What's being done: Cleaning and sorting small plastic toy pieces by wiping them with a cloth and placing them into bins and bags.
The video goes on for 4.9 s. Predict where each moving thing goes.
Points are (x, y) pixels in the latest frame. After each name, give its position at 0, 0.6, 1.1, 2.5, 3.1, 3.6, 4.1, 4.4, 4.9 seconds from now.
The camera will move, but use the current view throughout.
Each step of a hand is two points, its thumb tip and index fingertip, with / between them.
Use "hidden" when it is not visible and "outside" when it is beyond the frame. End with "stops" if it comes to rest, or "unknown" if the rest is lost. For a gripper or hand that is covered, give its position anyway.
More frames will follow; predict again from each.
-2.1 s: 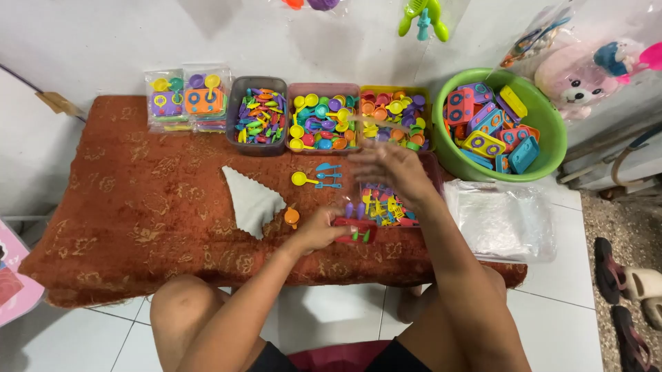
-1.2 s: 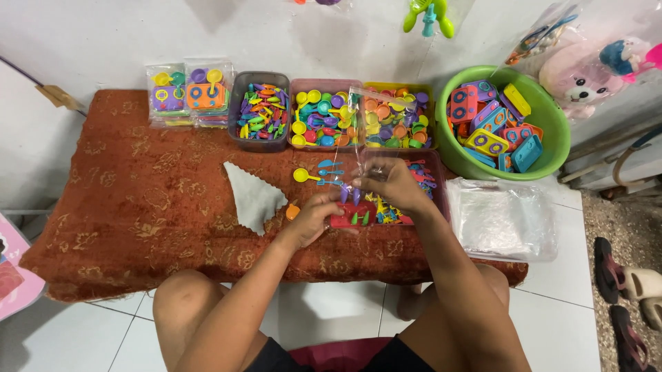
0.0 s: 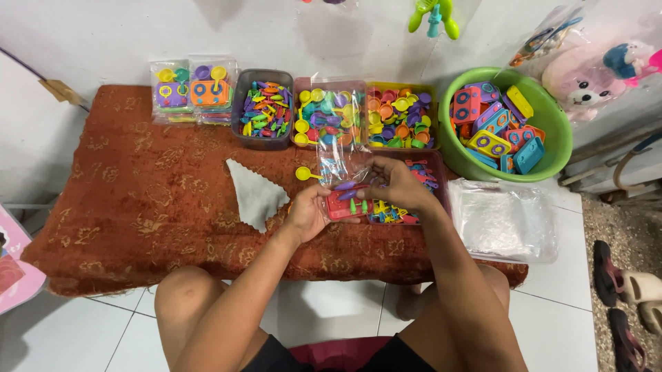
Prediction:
clear plastic bag with red toy stove and small toys: (341, 160) (348, 165) (349, 162) (327, 168) (308, 144) (275, 137) (287, 146) (311, 152) (290, 144)
blue toy utensil set: (330, 170) (330, 170) (330, 170) (330, 170) (330, 170) (330, 170) (326, 182) (323, 189) (320, 198)
left hand: (329, 188)/(349, 180) (324, 169)/(351, 176) (330, 176)/(353, 180) (339, 178)/(347, 167) (329, 171)/(331, 157) (281, 146)/(293, 138) (277, 152)/(298, 137) (309, 163)/(318, 153) (284, 151)/(293, 142)
right hand: (356, 201)/(358, 176) (353, 190)/(353, 186) (352, 196)/(351, 186) (351, 188)/(350, 165) (352, 185)/(349, 169) (331, 202)/(330, 183) (323, 210)/(324, 200) (316, 204)/(326, 189) (324, 210)/(322, 197)

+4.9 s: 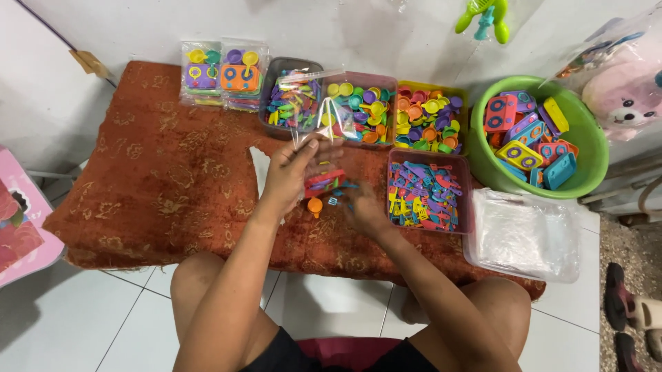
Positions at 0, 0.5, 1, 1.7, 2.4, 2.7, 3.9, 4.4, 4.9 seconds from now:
clear plastic bag with red toy stove and small toys: (322, 136) (321, 139) (347, 147) (376, 189) (374, 192) (372, 196) (380, 209) (381, 203) (383, 203)
blue toy utensil set: (341, 193) (342, 202) (379, 182) (414, 156) (426, 159) (425, 162) (419, 173) (420, 165) (412, 174)
left hand: (315, 143)/(325, 134) (311, 140)/(321, 131) (339, 158)/(349, 142) (372, 194)/(375, 188) (373, 199)/(376, 194) (380, 199)/(384, 196) (381, 210)/(387, 200) (384, 217)/(390, 201) (384, 215)/(389, 199)
right hand: (341, 205)/(340, 192) (347, 202)/(351, 198) (393, 185)/(389, 178) (422, 161)/(417, 160) (428, 163)/(430, 153) (430, 163)/(428, 159) (415, 170)/(410, 156) (421, 163)/(417, 150) (412, 170)/(410, 155)

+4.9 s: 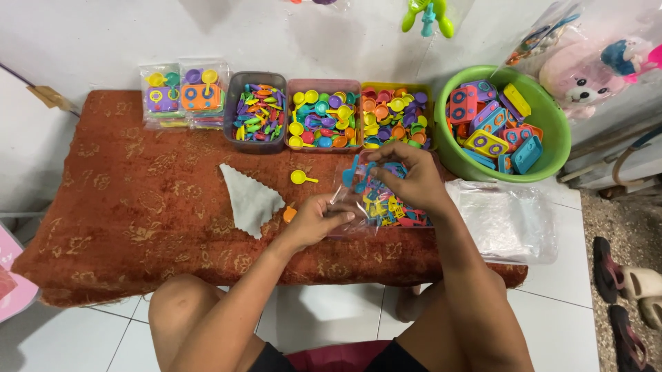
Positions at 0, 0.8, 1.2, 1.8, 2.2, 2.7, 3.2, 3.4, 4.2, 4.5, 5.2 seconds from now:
clear plastic bag with red toy stove and small toys: (352, 207) (343, 200) (345, 201) (357, 210) (361, 210) (348, 205) (344, 204) (345, 203) (364, 192) (359, 187) (357, 184)
blue toy utensil set: (361, 178) (350, 198) (353, 198) (356, 181) (365, 174) (350, 196) (345, 191) (349, 189) (363, 183) (355, 194) (351, 192)
left hand: (355, 219)/(359, 203) (350, 205)/(351, 190) (351, 207)/(354, 191) (358, 227)/(358, 199) (364, 229)/(364, 196) (358, 218)/(355, 199) (350, 208)/(347, 194) (353, 218)/(353, 199) (354, 233)/(361, 217) (353, 234)/(360, 220) (355, 228)/(359, 214)
right hand: (374, 172)/(369, 158) (354, 186)/(348, 174) (363, 183)/(362, 180) (368, 168)/(367, 171) (378, 162)/(379, 165) (356, 185)/(355, 188) (339, 210)/(332, 175) (347, 189)/(346, 183) (380, 160)/(370, 151) (367, 170)/(358, 163) (359, 174)/(353, 166)

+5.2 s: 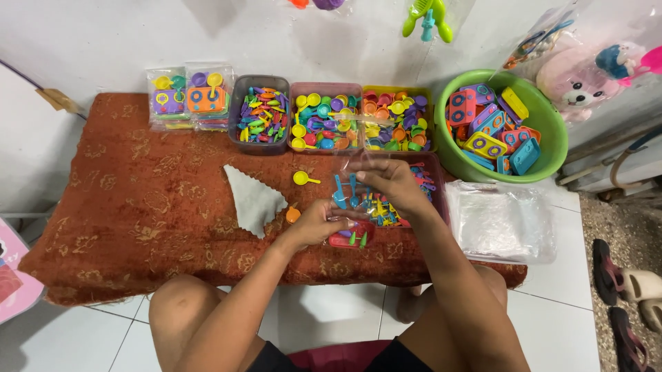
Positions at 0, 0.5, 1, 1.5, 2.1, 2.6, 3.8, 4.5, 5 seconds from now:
clear plastic bag with red toy stove and small toys: (357, 184) (361, 181) (358, 173) (360, 170) (356, 166) (358, 172) (356, 170) stops
left hand: (355, 227)/(360, 214) (352, 227)/(357, 208) (352, 225)/(356, 208) (346, 218)/(353, 205) (346, 214)/(351, 199) (349, 218)/(354, 208) (348, 214)/(352, 196) (347, 206)/(348, 192) (350, 209)/(349, 191)
right hand: (359, 175)/(354, 167) (363, 166)/(354, 162) (361, 178)/(360, 171) (364, 177)/(362, 171) (361, 176)/(360, 171) (348, 186)/(350, 180) (360, 181)/(360, 174) (358, 190)/(357, 180) (362, 190)/(358, 180)

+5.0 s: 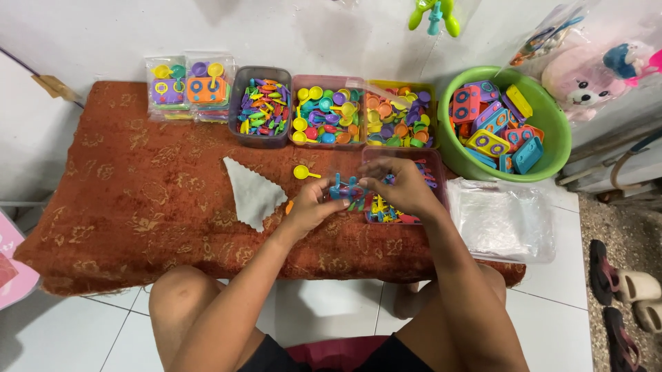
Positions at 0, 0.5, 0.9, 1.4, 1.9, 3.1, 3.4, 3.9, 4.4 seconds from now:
clear plastic bag with red toy stove and small toys: (360, 160) (360, 160) (356, 158) (360, 161) (350, 159) (263, 143) (261, 145) (283, 152) (336, 195)
small orange toy pot: (289, 208) (289, 208) (289, 208) (289, 208) (289, 208) (289, 208) (293, 216) (332, 197) (381, 152)
left hand: (351, 204)/(350, 185) (347, 206)/(345, 185) (339, 193)/(348, 177) (340, 181)/(348, 176) (348, 192)/(349, 181) (270, 153)/(280, 140) (262, 153)/(272, 141) (288, 159)/(294, 152) (336, 202)/(339, 201)
right hand: (364, 185)/(360, 174) (356, 191)/(356, 179) (364, 165)/(363, 163) (362, 177)/(361, 169) (367, 167)/(363, 163) (313, 203)/(310, 201) (296, 241)/(290, 223) (337, 193)/(331, 183) (393, 146)/(385, 138)

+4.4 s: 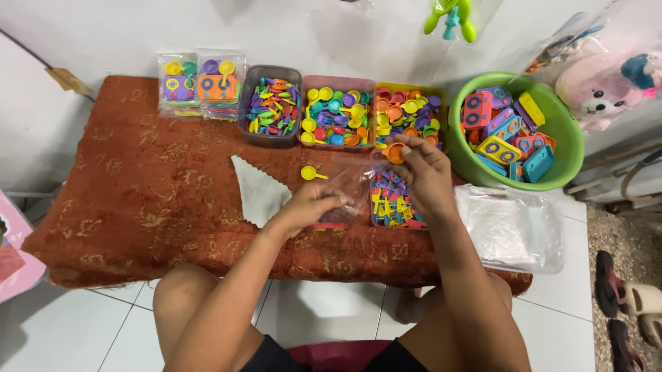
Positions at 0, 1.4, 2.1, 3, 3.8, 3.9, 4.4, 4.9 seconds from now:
clear plastic bag with red toy stove and small toys: (346, 194) (352, 216) (353, 196) (365, 186) (363, 172) (364, 171) (366, 175) (347, 157)
small orange toy pot: (395, 153) (377, 191) (367, 185) (383, 174) (356, 184) (358, 184) (360, 195) (353, 176)
left hand: (346, 202)/(349, 200) (362, 219)/(364, 206) (362, 203)/(363, 177) (352, 219)/(360, 201) (356, 218)/(360, 203) (355, 219)/(358, 202) (355, 222)/(362, 206) (335, 186)/(343, 185)
right hand: (406, 148)/(398, 140) (379, 181)/(373, 177) (374, 182)/(378, 147) (387, 162)/(387, 160) (352, 194)/(353, 172) (348, 190)/(351, 176) (352, 189)/(354, 177) (370, 167)/(368, 157)

